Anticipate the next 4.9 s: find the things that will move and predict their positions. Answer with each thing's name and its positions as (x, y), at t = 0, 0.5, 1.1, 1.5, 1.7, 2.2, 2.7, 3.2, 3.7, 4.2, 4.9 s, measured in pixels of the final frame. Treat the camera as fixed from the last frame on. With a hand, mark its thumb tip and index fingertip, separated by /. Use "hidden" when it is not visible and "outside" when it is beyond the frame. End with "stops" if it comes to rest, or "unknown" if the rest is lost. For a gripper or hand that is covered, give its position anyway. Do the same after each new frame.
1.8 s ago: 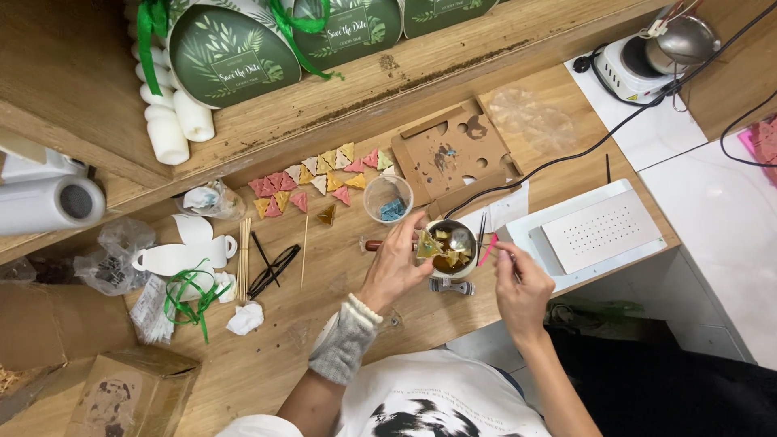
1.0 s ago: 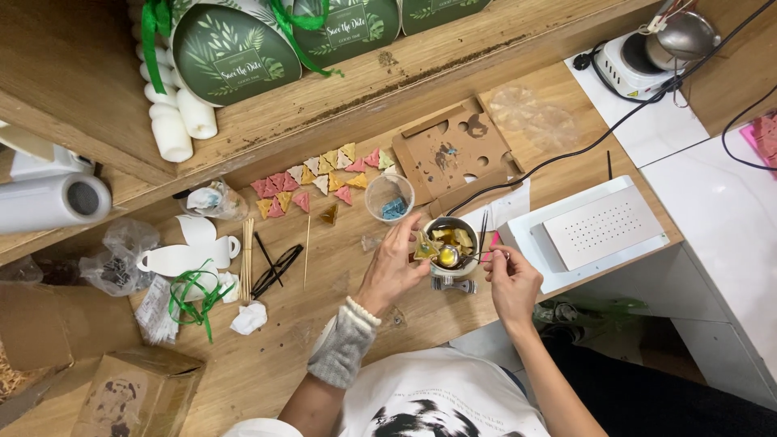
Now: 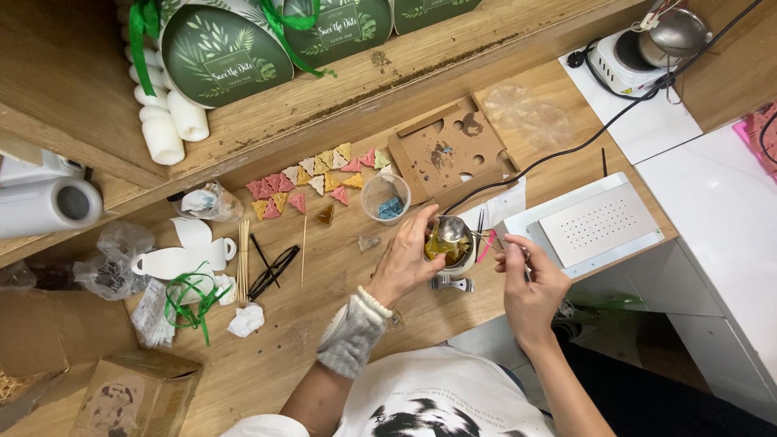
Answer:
small metal ladle spoon: (469, 233) (461, 259) (471, 244) (462, 234) (462, 233) (462, 251) (459, 259) (466, 232) (465, 232) (482, 235) (472, 249)
clear triangular candle mold: (436, 246) (419, 244) (419, 247) (435, 247) (436, 245) (421, 245) (414, 247) (435, 245) (435, 243) (434, 238) (421, 243)
left hand: (442, 256)/(434, 204) (421, 258)/(407, 210) (423, 260)/(412, 212) (438, 258)/(430, 209) (437, 255)/(430, 206) (427, 257)/(417, 207) (420, 261)/(406, 212) (437, 258)/(431, 206) (441, 253)/(433, 202) (437, 252)/(429, 203) (424, 257)/(415, 209)
right hand: (508, 247)/(504, 235) (470, 262)/(469, 253) (504, 238)/(496, 235) (486, 246)/(483, 234) (486, 254)/(484, 241) (481, 256)/(480, 247) (485, 252)/(481, 247) (502, 234)/(494, 227) (492, 250)/(491, 239) (517, 240)/(512, 232) (505, 244)/(498, 241)

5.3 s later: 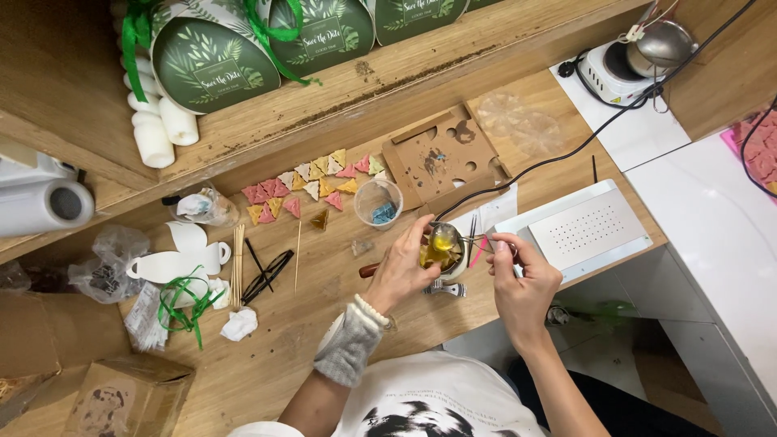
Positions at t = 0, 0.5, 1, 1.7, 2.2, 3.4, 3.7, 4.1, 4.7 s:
small metal ladle spoon: (463, 238) (466, 238) (466, 260) (458, 262) (458, 261) (453, 263) (450, 265) (470, 251) (460, 239)
clear triangular candle mold: (432, 252) (433, 252) (322, 244) (310, 244) (319, 239) stops
clear triangular candle mold: hidden hidden (344, 321) (344, 321) (344, 321) (311, 303) (329, 256) (413, 252) (430, 249)
left hand: (438, 264)/(430, 216) (437, 263)/(430, 215) (342, 257)/(316, 217) (327, 255)/(310, 230) (350, 295)/(327, 272) (325, 304)/(310, 296) (342, 263)/(324, 242) (416, 264)/(410, 237) (438, 258)/(430, 231)
right hand: (501, 242)/(494, 234) (516, 245)/(506, 237) (510, 257)/(501, 253) (500, 260)/(494, 256) (500, 258)/(493, 254) (465, 265)/(463, 256) (478, 259)/(472, 255) (509, 249)/(501, 244) (488, 262)/(486, 249)

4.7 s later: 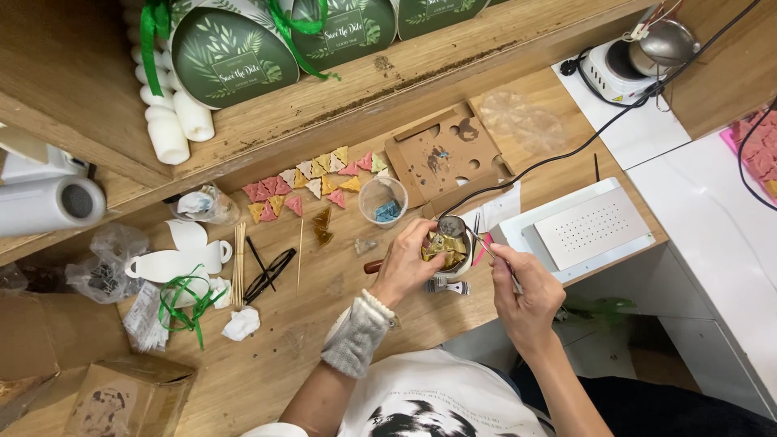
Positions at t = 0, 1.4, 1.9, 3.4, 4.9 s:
small metal ladle spoon: (469, 234) (472, 244) (468, 235) (466, 234) (454, 262)
clear triangular candle mold: (435, 245) (422, 246) (434, 248) (422, 247) (415, 249)
left hand: (444, 253)/(436, 227) (425, 259)/(419, 234) (440, 257)/(433, 232) (426, 258)/(420, 233) (421, 261)/(414, 235)
right hand: (497, 256)/(496, 243) (510, 242)/(502, 237) (498, 255)/(498, 244) (505, 230)/(497, 225) (485, 252)/(478, 250)

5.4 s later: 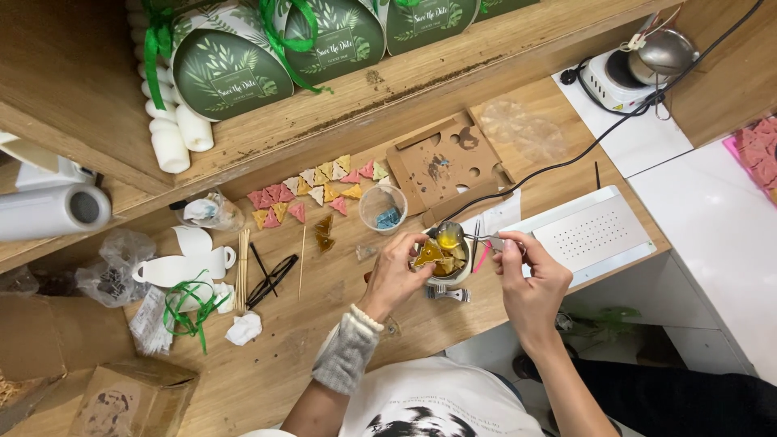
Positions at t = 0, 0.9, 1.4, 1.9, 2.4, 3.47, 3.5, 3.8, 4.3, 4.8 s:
small metal ladle spoon: (467, 237) (456, 260) (452, 264) (462, 245) (464, 240) (464, 259) (464, 259) (465, 263) (464, 262) (459, 259)
clear triangular candle mold: (429, 252) (413, 251) (409, 254) (421, 253) (432, 251) (312, 275) (313, 274) (310, 267) (315, 262) (315, 262)
left hand: (432, 265)/(426, 240) (418, 262)/(412, 235) (415, 264)/(408, 238) (424, 265)/(419, 240) (436, 261)/(432, 236) (324, 283)/(312, 265) (325, 282)/(312, 264) (323, 275)/(311, 260) (374, 287)/(365, 290) (402, 331)/(395, 306)
right hand: (508, 241)/(501, 231) (467, 271)/(465, 260) (480, 260)/(472, 258) (499, 242)/(490, 236) (498, 250)/(494, 239) (509, 257)/(501, 253) (509, 258)/(502, 253) (510, 259)/(502, 256) (507, 259)/(499, 255) (481, 259)/(478, 251)

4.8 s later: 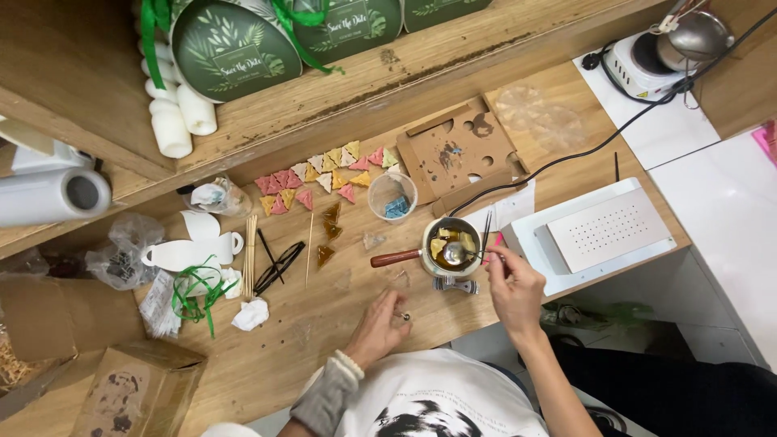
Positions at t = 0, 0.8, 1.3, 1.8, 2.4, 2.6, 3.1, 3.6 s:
small metal ladle spoon: (470, 254) (474, 253) (481, 227) (490, 227) (467, 255) (467, 259) (482, 231) (472, 229)
clear triangular candle mold: (402, 317) (413, 249) (441, 241) (443, 240) (440, 241) (436, 242) (440, 241) (443, 239)
left hand: (409, 324)/(403, 299) (421, 257)/(415, 229) (448, 248)/(444, 212) (449, 249)/(443, 212) (446, 252)/(442, 224) (441, 252)/(438, 224) (443, 251)/(441, 217) (449, 246)/(442, 207)
right hand: (492, 255)/(490, 246) (506, 249)/(499, 245) (510, 236)/(507, 225) (528, 239)/(522, 230) (478, 260)/(477, 251) (493, 253)/(486, 249) (519, 228)/(510, 223) (493, 245)/(493, 235)

